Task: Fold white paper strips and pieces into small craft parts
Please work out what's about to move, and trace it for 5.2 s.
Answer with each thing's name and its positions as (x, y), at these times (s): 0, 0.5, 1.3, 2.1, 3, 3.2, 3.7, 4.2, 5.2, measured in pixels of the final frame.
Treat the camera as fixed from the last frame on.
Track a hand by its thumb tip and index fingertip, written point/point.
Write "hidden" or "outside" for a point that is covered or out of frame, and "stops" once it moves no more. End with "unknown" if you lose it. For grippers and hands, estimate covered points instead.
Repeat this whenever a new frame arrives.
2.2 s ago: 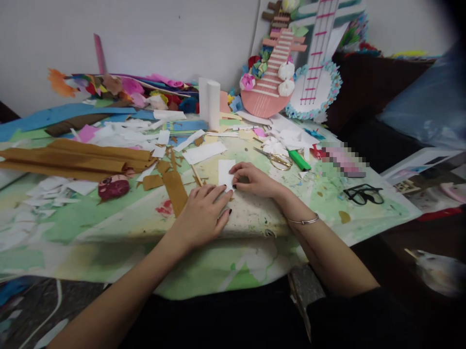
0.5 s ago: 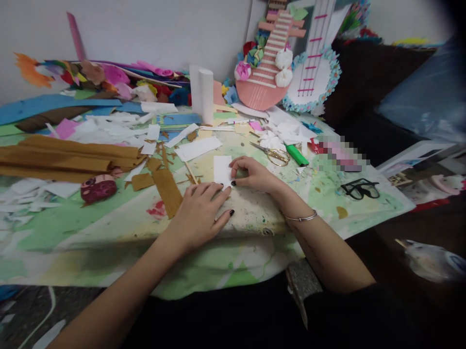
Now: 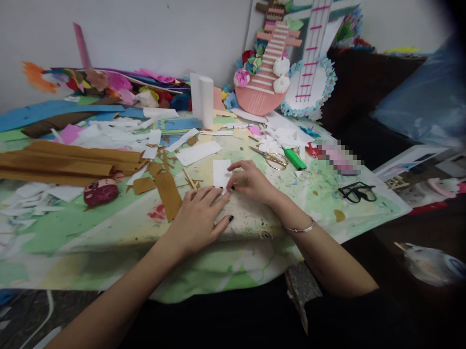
left hand: (229, 214)/(231, 195) (221, 213)/(225, 196) (217, 190)/(221, 190) (218, 193)/(218, 194) (219, 194)/(220, 193) (220, 194)/(219, 192) (221, 192)/(220, 196) (221, 216)/(229, 202) (222, 219)/(229, 203)
right hand: (235, 186)/(229, 189) (239, 201)/(224, 195) (240, 198)/(228, 193) (230, 194)/(227, 195) (229, 194)/(227, 193) (228, 194)/(226, 194) (230, 194)/(225, 196) stops

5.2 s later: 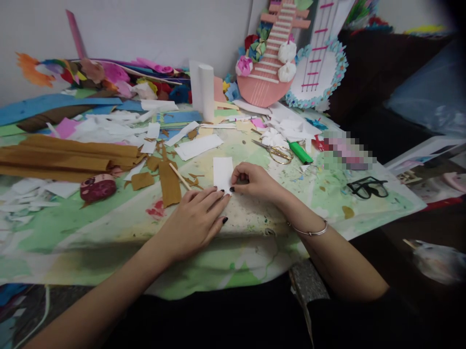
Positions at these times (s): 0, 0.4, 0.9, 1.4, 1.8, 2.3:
right hand: (235, 189)/(235, 185) (236, 187)/(234, 185) (236, 187)/(235, 185) (239, 187)/(232, 187) (238, 187)/(227, 192) (239, 187)/(227, 193)

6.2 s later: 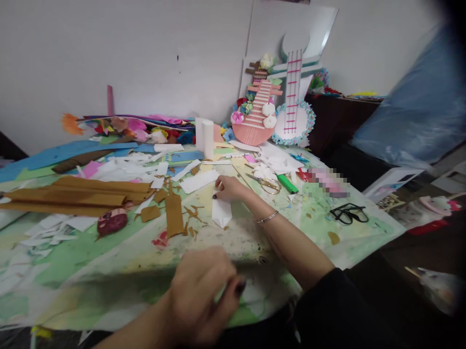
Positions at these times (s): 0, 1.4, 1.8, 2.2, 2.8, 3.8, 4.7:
small white folded paper piece: (221, 210) (222, 198) (222, 202) (223, 206) stops
left hand: (229, 282)/(230, 282) (211, 208)/(212, 197) (218, 211)/(219, 213) (216, 218)/(219, 220) (213, 220)/(218, 221) (217, 216)/(220, 217) (218, 215)/(218, 210)
right hand: (216, 197)/(217, 187) (236, 205)/(224, 198) (233, 212)/(226, 209) (233, 217)/(225, 215) (231, 216)/(227, 218) (228, 215)/(223, 221) (227, 215)/(226, 215)

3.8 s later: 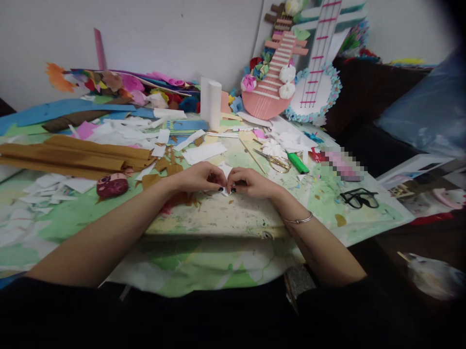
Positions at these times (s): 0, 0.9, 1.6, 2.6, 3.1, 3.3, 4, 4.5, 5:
left hand: (221, 189)/(224, 190) (223, 188)/(223, 183) (220, 188)/(223, 193) (219, 207)/(225, 195) stops

